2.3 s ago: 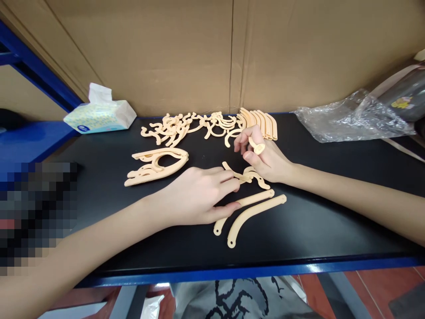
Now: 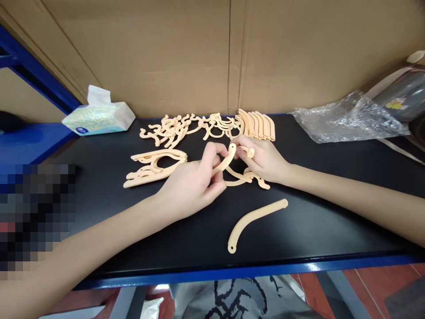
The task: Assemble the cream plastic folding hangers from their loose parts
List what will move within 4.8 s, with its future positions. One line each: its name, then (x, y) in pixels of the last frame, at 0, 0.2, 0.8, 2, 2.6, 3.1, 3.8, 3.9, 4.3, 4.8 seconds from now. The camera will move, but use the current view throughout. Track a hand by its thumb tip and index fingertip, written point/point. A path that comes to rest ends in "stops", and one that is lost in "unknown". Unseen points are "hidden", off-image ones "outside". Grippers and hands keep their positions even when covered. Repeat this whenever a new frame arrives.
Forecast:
cream plastic hanger hook: (240, 148) (241, 149) (239, 150) (227, 155) (227, 155) stops
curved cream plastic hanger arm: (216, 169) (216, 176) (215, 178) (219, 182) stops
left hand: (217, 174)/(226, 160) (230, 174)/(227, 170) (230, 175)/(220, 179) (232, 181)/(225, 184) (231, 182)/(223, 185) (229, 185)/(223, 186) (229, 185)/(223, 186) (229, 186)/(223, 186) (229, 185)/(226, 183) (229, 185)/(226, 183)
right hand: (235, 149)/(234, 153) (235, 151)/(232, 155) (237, 152)/(234, 156) (229, 159)/(229, 166) (229, 158)/(228, 166) (229, 159)/(221, 161) (230, 161)/(223, 164) stops

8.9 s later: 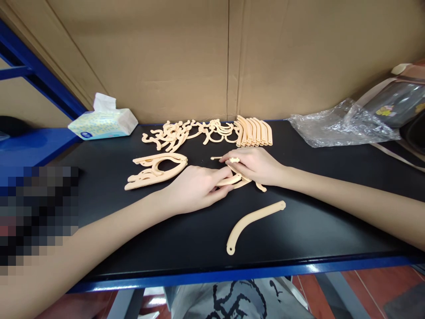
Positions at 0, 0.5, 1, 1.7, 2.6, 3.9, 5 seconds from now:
cream plastic hanger hook: (224, 159) (234, 153) (239, 143) (235, 147) (235, 151) (232, 150) (231, 151)
curved cream plastic hanger arm: (219, 183) (210, 170) (211, 173) (212, 180) stops
left hand: (229, 186)/(224, 185) (228, 170)/(227, 165) (228, 173)/(232, 159) (231, 179)/(232, 171) (231, 177)/(232, 165) (229, 179)/(237, 166) (228, 179)/(237, 166)
right hand: (230, 162)/(223, 163) (238, 160)/(228, 161) (239, 155)/(228, 142) (237, 151)/(223, 145) (234, 157)/(231, 152) stops

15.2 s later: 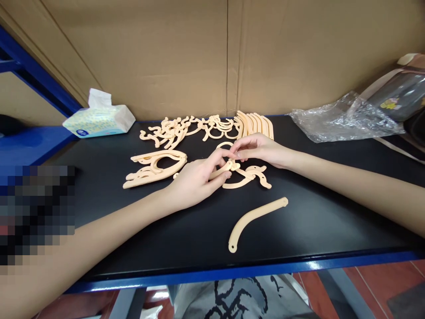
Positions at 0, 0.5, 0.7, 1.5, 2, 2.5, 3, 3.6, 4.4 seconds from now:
left hand: (229, 173)/(235, 159) (230, 174)/(234, 165) (230, 174)/(235, 164) (229, 176)/(235, 167) (232, 173)/(236, 166) (232, 174)/(243, 161) (232, 174)/(243, 160) (232, 176)/(242, 164) (231, 176)/(241, 165)

